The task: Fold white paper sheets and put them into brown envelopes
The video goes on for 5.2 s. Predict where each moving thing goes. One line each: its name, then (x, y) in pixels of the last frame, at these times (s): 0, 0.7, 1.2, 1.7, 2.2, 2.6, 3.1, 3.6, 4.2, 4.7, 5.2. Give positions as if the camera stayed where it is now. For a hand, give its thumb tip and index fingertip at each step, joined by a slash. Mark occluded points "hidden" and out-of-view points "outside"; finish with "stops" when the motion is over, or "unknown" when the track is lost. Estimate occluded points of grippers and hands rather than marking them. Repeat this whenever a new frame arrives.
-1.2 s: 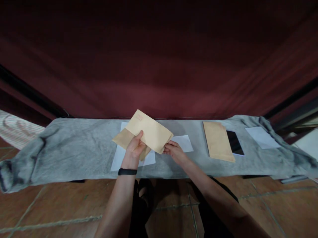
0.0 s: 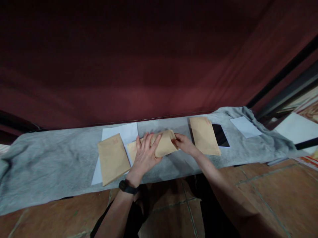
brown envelope: (153, 145) (138, 146) (136, 147) (137, 146) (141, 144) (153, 145) (154, 144) (160, 134) (167, 140) (167, 144) (166, 145)
small folded white paper: (165, 145) (165, 145) (164, 146) (166, 133) (169, 138) hidden hidden hidden hidden hidden hidden
left hand: (161, 155)/(159, 135) (143, 152)/(140, 132) (142, 156)/(138, 134) (144, 154)/(139, 132) (148, 154)/(146, 132) (159, 155)/(158, 133) (160, 154)/(160, 134) (157, 145)/(153, 128) (164, 151)/(162, 144) (166, 147)/(165, 140) (171, 136)/(172, 129)
right hand: (172, 141)/(172, 142) (172, 145)/(177, 140) (175, 142)/(174, 141) (178, 133)/(178, 136) (175, 138)/(176, 142) (170, 143)/(169, 146) (171, 143)/(172, 143) (175, 138)/(175, 140) (181, 140)/(179, 136) (167, 153)/(165, 143) (171, 158)/(165, 152)

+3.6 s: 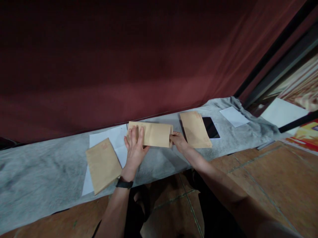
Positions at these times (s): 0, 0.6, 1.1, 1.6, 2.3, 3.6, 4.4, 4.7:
brown envelope: (150, 134) (158, 139) (158, 143) (158, 144) (159, 143) (159, 143) (158, 141) (170, 133)
left hand: (148, 145)/(141, 129) (155, 151)/(154, 144) (158, 146)/(157, 139) (163, 134)/(163, 126) (169, 151)/(169, 141) (158, 154)/(156, 144) (155, 147)/(151, 141) (153, 140)/(155, 137)
right hand: (166, 136)/(166, 138) (172, 137)/(170, 134) (160, 152)/(157, 142) (164, 157)/(157, 151) (166, 150)/(164, 153) (159, 168)/(158, 153) (159, 165)/(164, 146) (169, 144)/(164, 139)

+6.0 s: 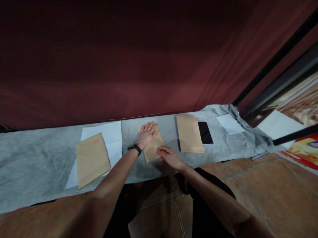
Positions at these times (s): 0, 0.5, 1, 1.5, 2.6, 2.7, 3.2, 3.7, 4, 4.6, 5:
brown envelope: (152, 141) (153, 142) (153, 143) (152, 142) (153, 143) (153, 143) (153, 142) (153, 140) (158, 134) (190, 133) (190, 134)
left hand: (157, 132)/(156, 125) (163, 144)/(163, 136) (168, 166)/(168, 154) (171, 172)/(169, 157) (170, 181)/(169, 161) (170, 181)/(169, 164) (163, 183)/(164, 165) (157, 173)/(159, 161) (154, 170)/(157, 158) (106, 156)/(97, 151) (94, 160)/(76, 158)
right hand: (158, 152)/(154, 156) (168, 144)/(164, 143) (165, 145)/(160, 143) (151, 145)/(148, 138) (148, 152)/(144, 144) (149, 156)/(145, 149) (161, 161)/(158, 154) (166, 151)/(166, 151) (171, 146)/(172, 147) (202, 145)/(204, 143) (144, 149)/(144, 150)

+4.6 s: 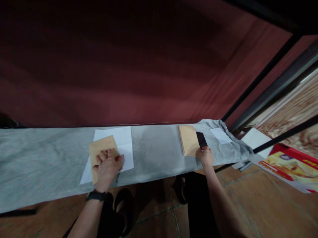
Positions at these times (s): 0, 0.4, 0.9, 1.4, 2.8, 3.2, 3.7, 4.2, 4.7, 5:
stack of brown envelopes: (104, 157) (105, 158) (98, 159) (90, 160) (93, 160) stops
large white paper sheet: (120, 149) (120, 149) (116, 150) (151, 148) (151, 149) (152, 149) (151, 150) (151, 150) (151, 148) (151, 148)
left hand: (120, 155)/(110, 151) (108, 158)/(91, 156) unknown
right hand: (201, 150)/(202, 149) (153, 151)/(152, 152) (132, 155)/(133, 157) (168, 155)/(169, 159) (163, 153)/(167, 146) (155, 136)/(152, 135) (152, 137)/(152, 133) (160, 137)/(162, 131) (154, 154)/(152, 147) (159, 159)/(159, 148)

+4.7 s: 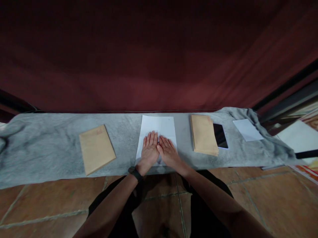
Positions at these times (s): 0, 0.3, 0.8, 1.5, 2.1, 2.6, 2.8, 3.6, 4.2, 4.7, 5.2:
large white paper sheet: (157, 139) (157, 139) (159, 139) (157, 140) (154, 118) (154, 121) (156, 133) (156, 137) stops
left hand: (157, 145)/(157, 134) (160, 154)/(158, 143) (154, 150)/(151, 138) (144, 135)/(141, 127) (139, 125)/(134, 127) (139, 131)/(135, 137) (141, 140)/(138, 144) (156, 141)/(156, 131) (144, 137)/(139, 130) (161, 139)/(161, 130) (149, 136)/(146, 128)
right hand: (159, 147)/(158, 138) (164, 152)/(165, 140) (173, 146)/(176, 135) (174, 137)/(174, 133) (175, 122)/(177, 126) (175, 128)/(178, 135) (174, 138)/(176, 143) (156, 139)/(156, 132) (166, 137)/(169, 129) (158, 134)/(157, 128) (160, 136)/(163, 127)

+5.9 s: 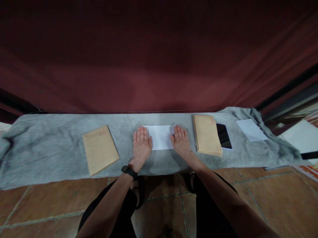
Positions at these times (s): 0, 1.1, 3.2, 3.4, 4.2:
large white paper sheet: (159, 137) (158, 137) (156, 133) (152, 130) (160, 136)
left hand: (150, 139)/(145, 129) (144, 142)/(139, 134) (144, 132)/(142, 133) (143, 129)/(143, 128) (147, 138)/(142, 125)
right hand: (171, 137)/(174, 128) (171, 141)/(174, 132) (168, 133)/(170, 123) (157, 144)/(158, 127) (180, 130)/(180, 127)

